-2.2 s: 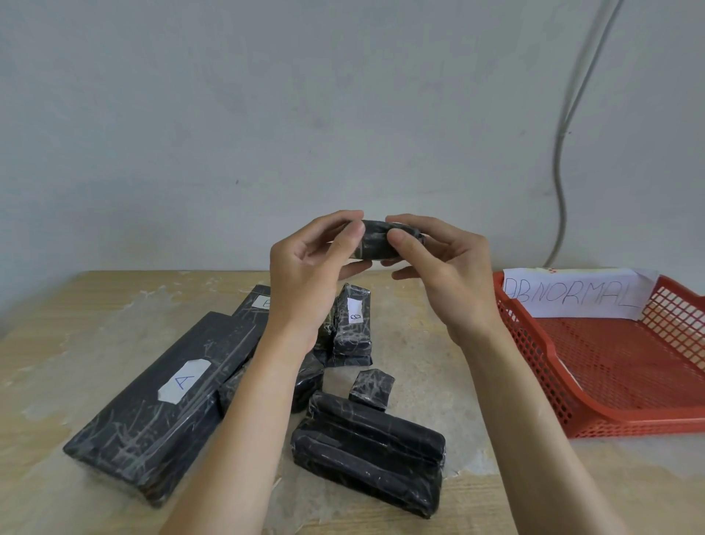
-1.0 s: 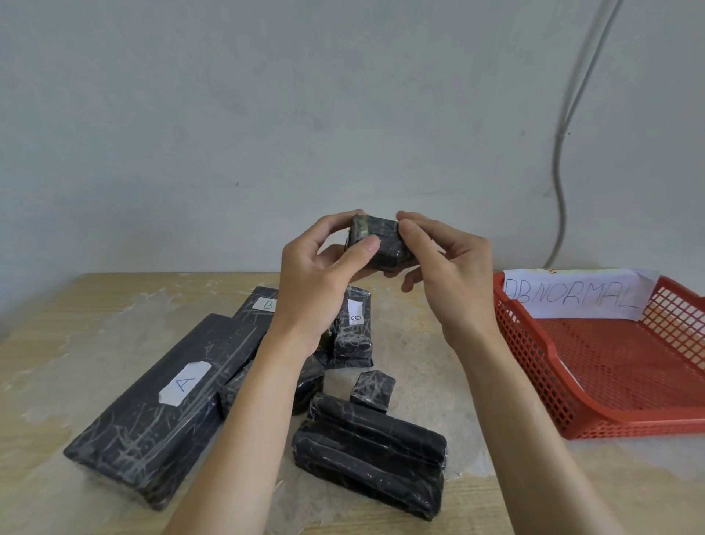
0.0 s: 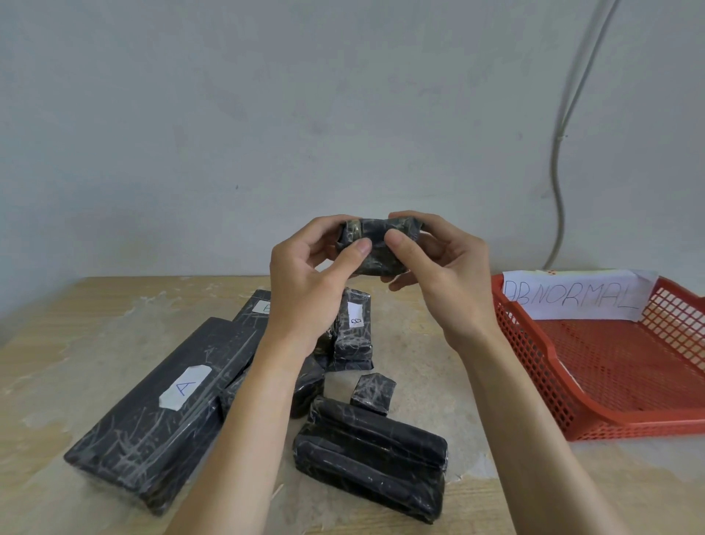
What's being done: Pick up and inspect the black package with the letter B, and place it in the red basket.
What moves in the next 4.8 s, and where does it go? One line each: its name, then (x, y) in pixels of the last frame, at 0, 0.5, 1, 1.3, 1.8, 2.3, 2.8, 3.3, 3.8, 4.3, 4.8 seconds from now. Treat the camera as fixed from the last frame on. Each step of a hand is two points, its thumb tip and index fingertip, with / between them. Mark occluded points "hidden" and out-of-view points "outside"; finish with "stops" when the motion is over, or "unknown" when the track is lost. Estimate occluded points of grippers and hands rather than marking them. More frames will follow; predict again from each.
small black package labeled B: (379, 245) (382, 244) (381, 242) (392, 237) (391, 238) (387, 241) (386, 240) (394, 242) (390, 246) (384, 250) (391, 252)
left hand: (365, 239)/(364, 222) (370, 243)/(363, 227) (369, 244)/(366, 228) (381, 243)/(374, 219) (373, 236)/(370, 221) (367, 243)/(365, 227) (367, 243)/(363, 227) (360, 237)/(372, 244) (373, 244)/(371, 251) (367, 261)/(369, 247) (371, 253)/(370, 248)
right hand: (393, 235)/(390, 223) (386, 246)/(394, 222) (392, 240)/(391, 230) (409, 225)/(400, 236) (400, 234)/(393, 226) (393, 245)/(398, 222) (400, 240)/(396, 225) (411, 231)/(409, 219) (397, 242)/(393, 232) (391, 250)/(386, 233) (388, 258)/(386, 232)

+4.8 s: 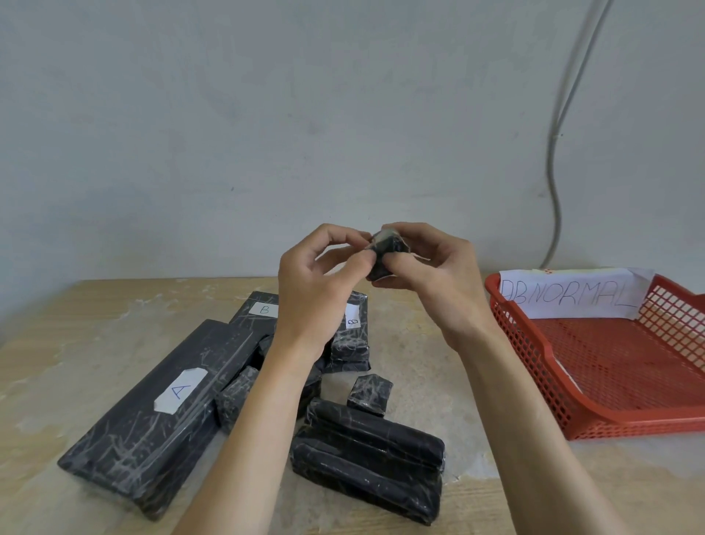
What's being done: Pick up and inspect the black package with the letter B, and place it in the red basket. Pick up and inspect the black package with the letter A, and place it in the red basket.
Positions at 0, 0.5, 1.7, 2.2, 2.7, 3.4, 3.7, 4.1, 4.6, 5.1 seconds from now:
small black package labeled B: (387, 253) (392, 242) (388, 259) (575, 238) (649, 359) (639, 376) (614, 384) (619, 393) (607, 390) (607, 390)
grooved black package labeled A: (368, 459) (368, 459) (368, 459) (368, 459) (368, 459) (368, 459) (368, 459) (368, 459) (368, 459) (392, 453)
left hand: (366, 254)/(365, 249) (381, 253)/(395, 243) (397, 295)/(354, 203) (496, 333)/(462, 270) (580, 358)/(538, 302) (587, 412)/(547, 358) (589, 411)/(547, 355) (605, 389)/(578, 341) (444, 371)/(445, 357) (424, 486)/(429, 416)
right hand: (384, 259)/(381, 233) (408, 273)/(398, 207) (413, 244)/(403, 231) (568, 243)/(590, 218) (652, 373)/(631, 323) (640, 387)/(626, 349) (603, 391)/(602, 365) (608, 389)/(606, 372) (480, 386)/(464, 375) (439, 427)/(425, 406)

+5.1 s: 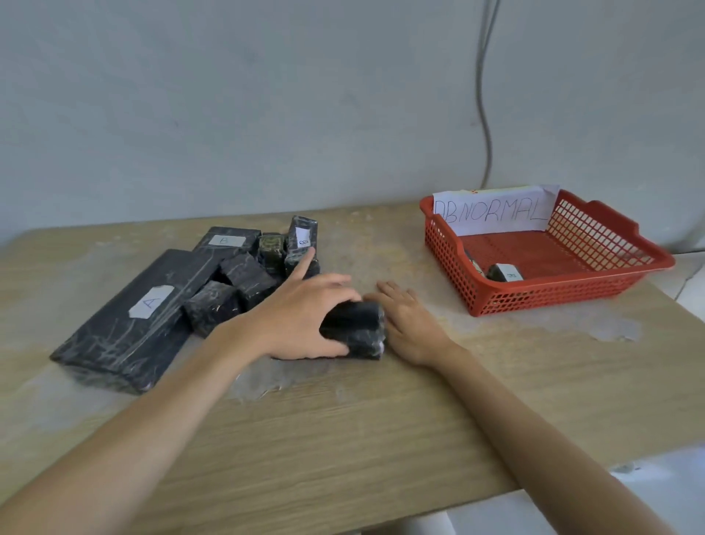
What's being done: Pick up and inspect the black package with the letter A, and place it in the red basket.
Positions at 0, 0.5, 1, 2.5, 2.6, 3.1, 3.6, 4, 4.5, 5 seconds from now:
grooved black package labeled A: (334, 329) (327, 285) (330, 287) (317, 286) (323, 286) (323, 276) stops
left hand: (357, 346)/(363, 302) (299, 287)/(306, 267) (293, 285)/(287, 265) (302, 272)/(286, 261) (307, 276)/(291, 260) (310, 287)/(290, 259) (284, 263)/(291, 262) (307, 277)/(289, 264) (309, 276)/(291, 257) (308, 276)/(283, 240)
right hand: (374, 313)/(368, 305) (345, 286)/(358, 269) (365, 263)/(368, 258) (346, 258)/(349, 274) (355, 256)/(355, 271) (347, 262)/(361, 238) (334, 270)/(358, 247) (347, 263)/(354, 252) (334, 269)/(350, 253) (338, 267)/(352, 252)

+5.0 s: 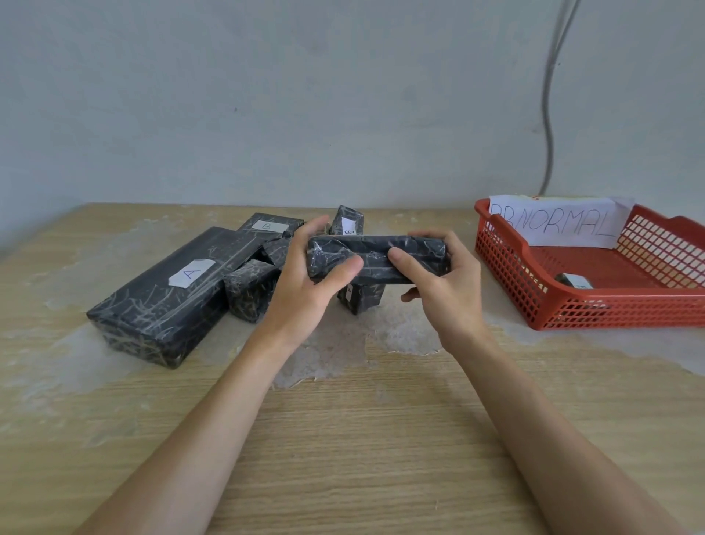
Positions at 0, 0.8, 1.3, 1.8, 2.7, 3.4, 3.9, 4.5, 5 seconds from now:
grooved black package labeled A: (378, 259) (374, 268) (370, 266) (366, 252) (378, 273) (371, 259) (377, 258) (375, 247) (360, 258)
left hand: (363, 254)/(337, 216) (348, 242)/(335, 248) (337, 242)/(335, 247) (341, 248)/(331, 241) (340, 239)/(345, 257) (362, 255)/(333, 242) (333, 239)/(340, 248) (381, 273)/(359, 237) (379, 276)/(348, 225)
right hand: (392, 251)/(409, 238) (388, 251)/(406, 243) (390, 248)/(404, 242) (402, 244)/(415, 222) (410, 240)/(414, 237) (385, 263)/(417, 225) (392, 251)/(415, 228) (424, 230)/(407, 239) (382, 251)/(377, 218)

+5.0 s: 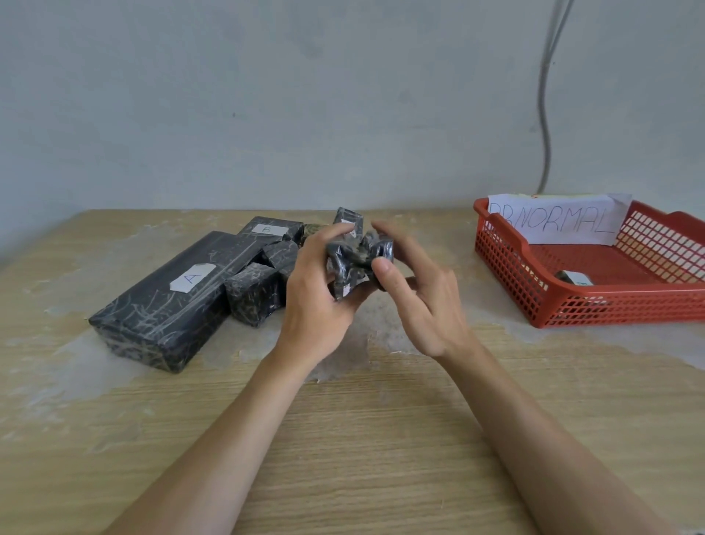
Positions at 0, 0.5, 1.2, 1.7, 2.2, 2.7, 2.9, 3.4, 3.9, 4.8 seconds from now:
grooved black package labeled A: (360, 259) (377, 258) (364, 259) (365, 258) (369, 251) (358, 231) (385, 242) (396, 252) (380, 272) (394, 268)
left hand: (380, 277)/(347, 227) (363, 254)/(368, 238) (358, 251)/(359, 234) (358, 252)/(358, 235) (354, 247)/(354, 226) (351, 254)/(337, 221) (366, 280)/(351, 230) (383, 276)/(367, 230) (376, 265)/(377, 272) (379, 273)/(373, 245)
right hand: (382, 251)/(377, 219) (401, 242)/(385, 225) (387, 254)/(380, 227) (388, 254)/(380, 227) (396, 252)/(386, 227) (380, 277)/(391, 237) (392, 247)/(413, 215) (427, 236)/(408, 212) (394, 253)/(374, 244) (430, 231)/(399, 243)

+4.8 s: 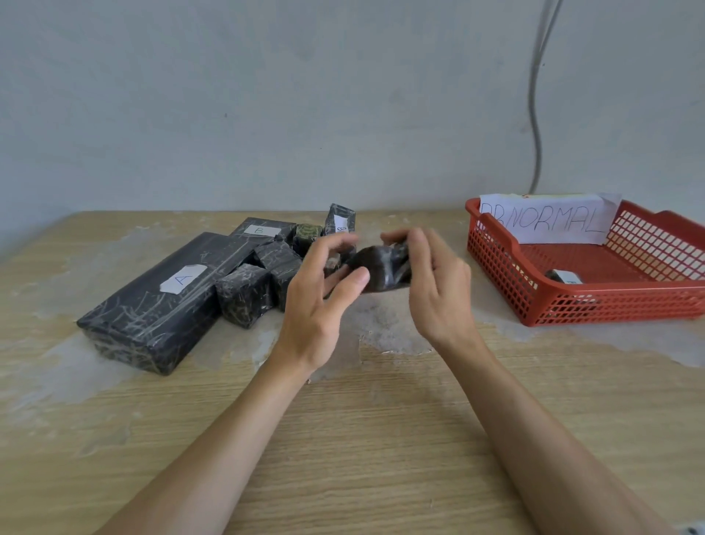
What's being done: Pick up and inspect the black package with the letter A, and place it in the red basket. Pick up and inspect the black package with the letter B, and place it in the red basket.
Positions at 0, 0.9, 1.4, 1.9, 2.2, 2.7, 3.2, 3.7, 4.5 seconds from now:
grooved black package labeled A: (380, 267) (378, 239) (522, 194) (646, 195) (601, 266) (624, 277) (625, 286) (636, 276) (636, 276)
flat black package labeled B: (339, 222) (339, 222) (339, 222) (339, 222) (339, 222) (339, 222) hidden hidden (378, 206)
left hand: (368, 273)/(363, 245) (364, 287)/(376, 304) (508, 209)/(492, 187) (528, 243)/(504, 206) (513, 251)/(505, 209) (668, 311)/(610, 275) (611, 306)/(606, 280) (399, 204)/(399, 204) (401, 203)/(366, 199)
right hand: (419, 231)/(389, 243) (401, 242)/(422, 207) (550, 175)/(562, 162) (653, 175)/(658, 171) (583, 248)/(584, 254) (641, 285)/(604, 260) (618, 282)/(599, 283) (459, 201)/(440, 205) (419, 229)/(397, 247)

